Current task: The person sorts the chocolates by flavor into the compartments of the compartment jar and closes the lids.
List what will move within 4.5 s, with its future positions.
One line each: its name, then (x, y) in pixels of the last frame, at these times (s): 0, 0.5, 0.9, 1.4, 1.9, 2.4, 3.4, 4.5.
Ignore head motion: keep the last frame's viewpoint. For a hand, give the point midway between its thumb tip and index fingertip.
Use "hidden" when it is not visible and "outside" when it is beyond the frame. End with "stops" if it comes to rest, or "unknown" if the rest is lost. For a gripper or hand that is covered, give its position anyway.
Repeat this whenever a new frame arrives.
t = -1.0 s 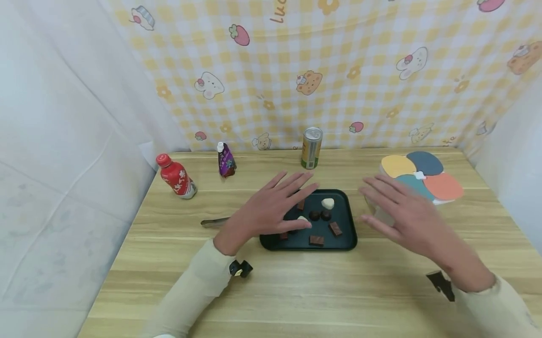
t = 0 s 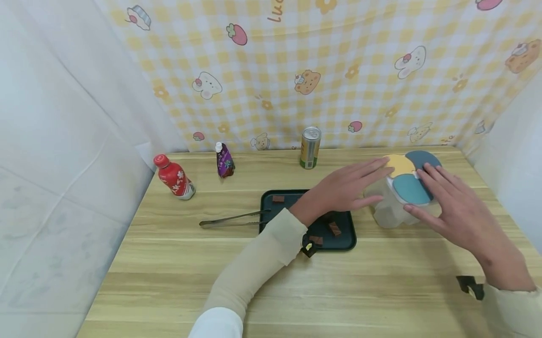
left hand: (387, 186) (391, 184) (389, 184) (389, 186) (392, 183) (391, 184) (306, 197) (237, 226)
right hand: (410, 191) (410, 194) (409, 193) (409, 193) (414, 188) (418, 182) stops

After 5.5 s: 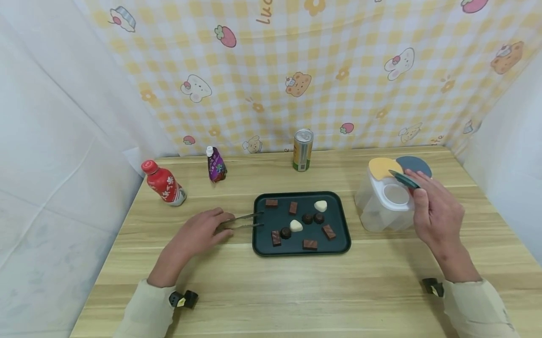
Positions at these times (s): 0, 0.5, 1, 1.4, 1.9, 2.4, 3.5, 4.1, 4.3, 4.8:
metal tongs: (233, 222) (242, 222) (260, 224) (269, 226) (271, 225) (272, 225) (276, 225) (279, 215) (292, 213) (334, 206)
white heart-shaped chocolate: (296, 225) (296, 225) (296, 225) (296, 225) (297, 226) (297, 225) (299, 226) (306, 216) (320, 213) (367, 203)
left hand: (230, 229) (243, 226) (259, 228) (269, 229) (269, 230) (270, 228) (274, 227) (277, 219) (287, 216) (332, 207)

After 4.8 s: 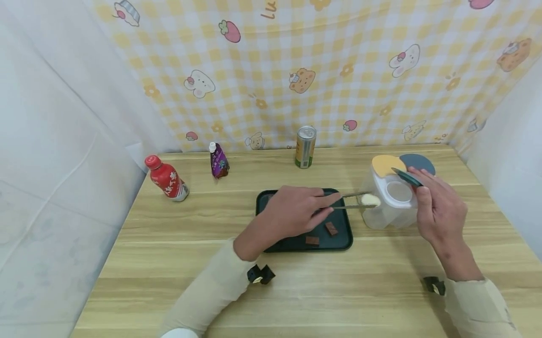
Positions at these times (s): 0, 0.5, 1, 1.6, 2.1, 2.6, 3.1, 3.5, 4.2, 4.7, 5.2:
metal tongs: (340, 202) (362, 192) (366, 194) (340, 195) (309, 200) (303, 201) stops
white heart-shaped chocolate: (370, 200) (394, 188) (374, 219) stops
left hand: (335, 204) (357, 194) (361, 195) (337, 197) (309, 201) (303, 203) stops

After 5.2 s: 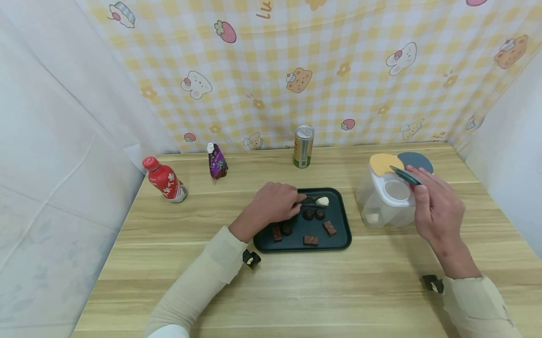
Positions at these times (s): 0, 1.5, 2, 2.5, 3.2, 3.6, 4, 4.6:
metal tongs: (302, 201) (348, 191) (360, 191) (359, 192) (342, 195) (310, 200) (271, 203) (236, 214)
white heart-shaped chocolate: (323, 201) (379, 184) (392, 183) (373, 211) stops
left hand: (300, 203) (343, 190) (356, 190) (357, 191) (339, 194) (305, 200) (267, 205) (234, 214)

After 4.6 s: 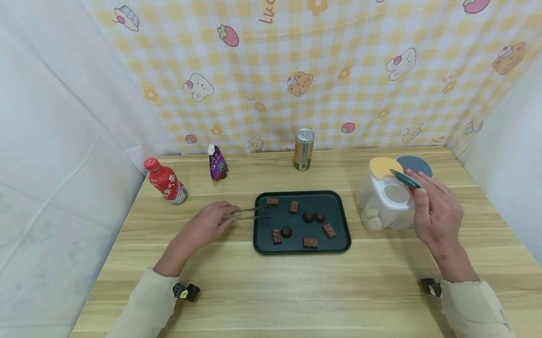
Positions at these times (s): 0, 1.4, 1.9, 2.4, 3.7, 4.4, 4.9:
left hand: (235, 216) (238, 215) (295, 205) (378, 194) (386, 206) (381, 202) (383, 203)
right hand: (413, 181) (413, 181) (412, 182) (410, 184) (405, 188) (405, 191) (410, 191)

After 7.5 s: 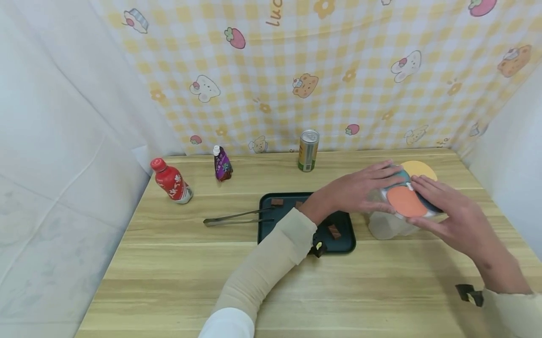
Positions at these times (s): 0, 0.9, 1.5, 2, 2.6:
left hand: (398, 196) (395, 196) (400, 184) (402, 182) (394, 174)
right hand: (412, 205) (410, 206) (415, 198) (420, 194) (421, 193)

